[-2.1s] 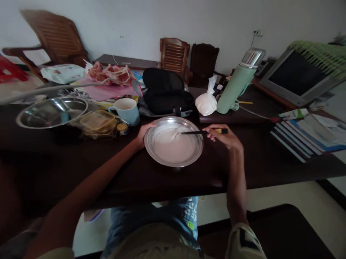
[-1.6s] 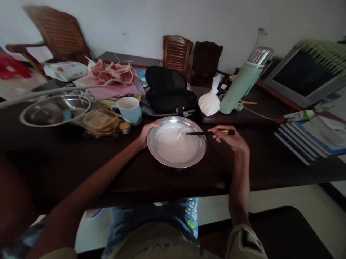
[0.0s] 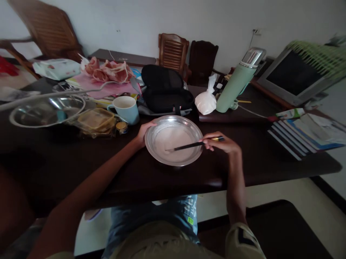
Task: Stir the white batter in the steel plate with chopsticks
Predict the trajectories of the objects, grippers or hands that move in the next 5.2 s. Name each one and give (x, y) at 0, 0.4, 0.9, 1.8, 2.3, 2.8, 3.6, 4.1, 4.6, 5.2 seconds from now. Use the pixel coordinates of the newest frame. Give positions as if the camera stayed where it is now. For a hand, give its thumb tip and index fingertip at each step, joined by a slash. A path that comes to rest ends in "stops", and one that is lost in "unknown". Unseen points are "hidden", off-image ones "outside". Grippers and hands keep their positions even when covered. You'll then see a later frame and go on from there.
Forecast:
black chopsticks with gold bands: (197, 144) (209, 133) (212, 134) (201, 130) (210, 142) (202, 149) (197, 144) (203, 130) (217, 137) (215, 131)
left hand: (159, 125)/(165, 120) (159, 126)/(165, 119) (159, 125)/(164, 121) (159, 126)/(165, 120) (158, 125)/(163, 125) stops

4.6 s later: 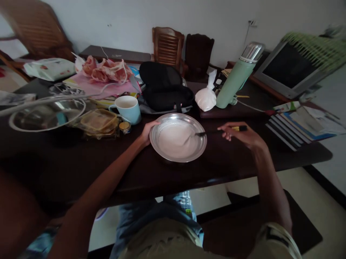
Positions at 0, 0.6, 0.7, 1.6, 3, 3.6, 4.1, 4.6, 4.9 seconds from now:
black chopsticks with gold bands: (220, 132) (217, 126) (201, 141) (203, 143) (200, 141) (203, 143) (200, 139) (203, 130) (201, 131)
right hand: (213, 130)/(211, 133) (214, 130)/(211, 132) (212, 134)/(208, 136) (209, 134)/(208, 138) (208, 133)/(205, 135) (207, 135)/(204, 137) (208, 133)/(205, 135) stops

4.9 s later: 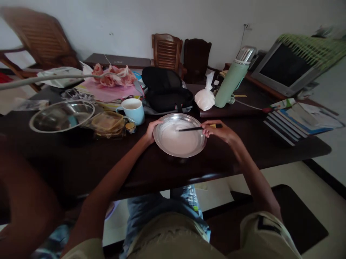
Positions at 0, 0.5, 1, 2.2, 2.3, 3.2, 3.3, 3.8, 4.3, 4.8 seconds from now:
black chopsticks with gold bands: (200, 128) (212, 133) (198, 138) (209, 128) (200, 137) (211, 133) (202, 131) (203, 140) (210, 129) (199, 137)

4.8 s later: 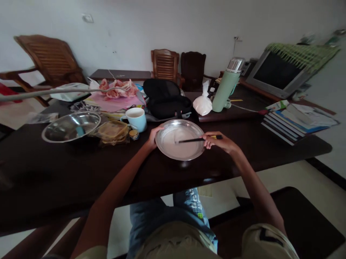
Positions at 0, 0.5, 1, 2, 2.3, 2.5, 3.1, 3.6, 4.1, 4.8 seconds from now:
black chopsticks with gold bands: (200, 140) (208, 139) (198, 134) (205, 131) (209, 130) (206, 144) (201, 139) (213, 139) (202, 132) (203, 132)
right hand: (207, 135)/(205, 138) (207, 134)/(205, 137) (206, 132)/(204, 135) (209, 131)/(206, 135) (210, 131)/(206, 134) (208, 136)/(205, 139) (208, 135)/(205, 138) (211, 132)/(207, 136) (208, 127)/(205, 133) (209, 127)/(211, 134)

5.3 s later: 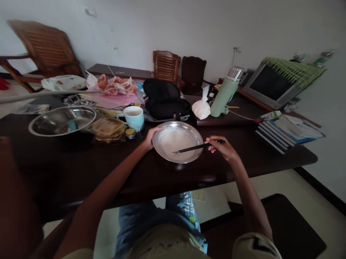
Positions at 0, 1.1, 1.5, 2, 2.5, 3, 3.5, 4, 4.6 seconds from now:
black chopsticks with gold bands: (201, 146) (199, 146) (200, 146) (206, 141) (203, 137) (197, 147) (207, 142) (197, 142) (196, 139)

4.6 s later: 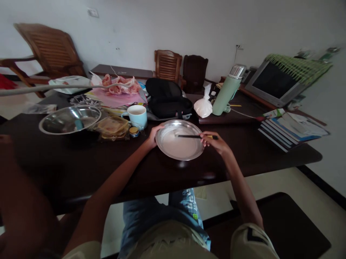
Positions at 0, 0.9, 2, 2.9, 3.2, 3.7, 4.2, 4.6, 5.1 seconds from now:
black chopsticks with gold bands: (197, 137) (208, 138) (211, 137) (204, 137) (209, 137) (201, 146) (209, 136) (206, 135) (200, 145)
right hand: (204, 136)/(201, 138) (208, 136)/(205, 139) (212, 135)/(208, 137) (208, 136)/(204, 138) (210, 136)/(206, 138) (208, 141)/(203, 141) (209, 136)/(207, 139) (207, 136)/(208, 139) (206, 141)/(204, 142)

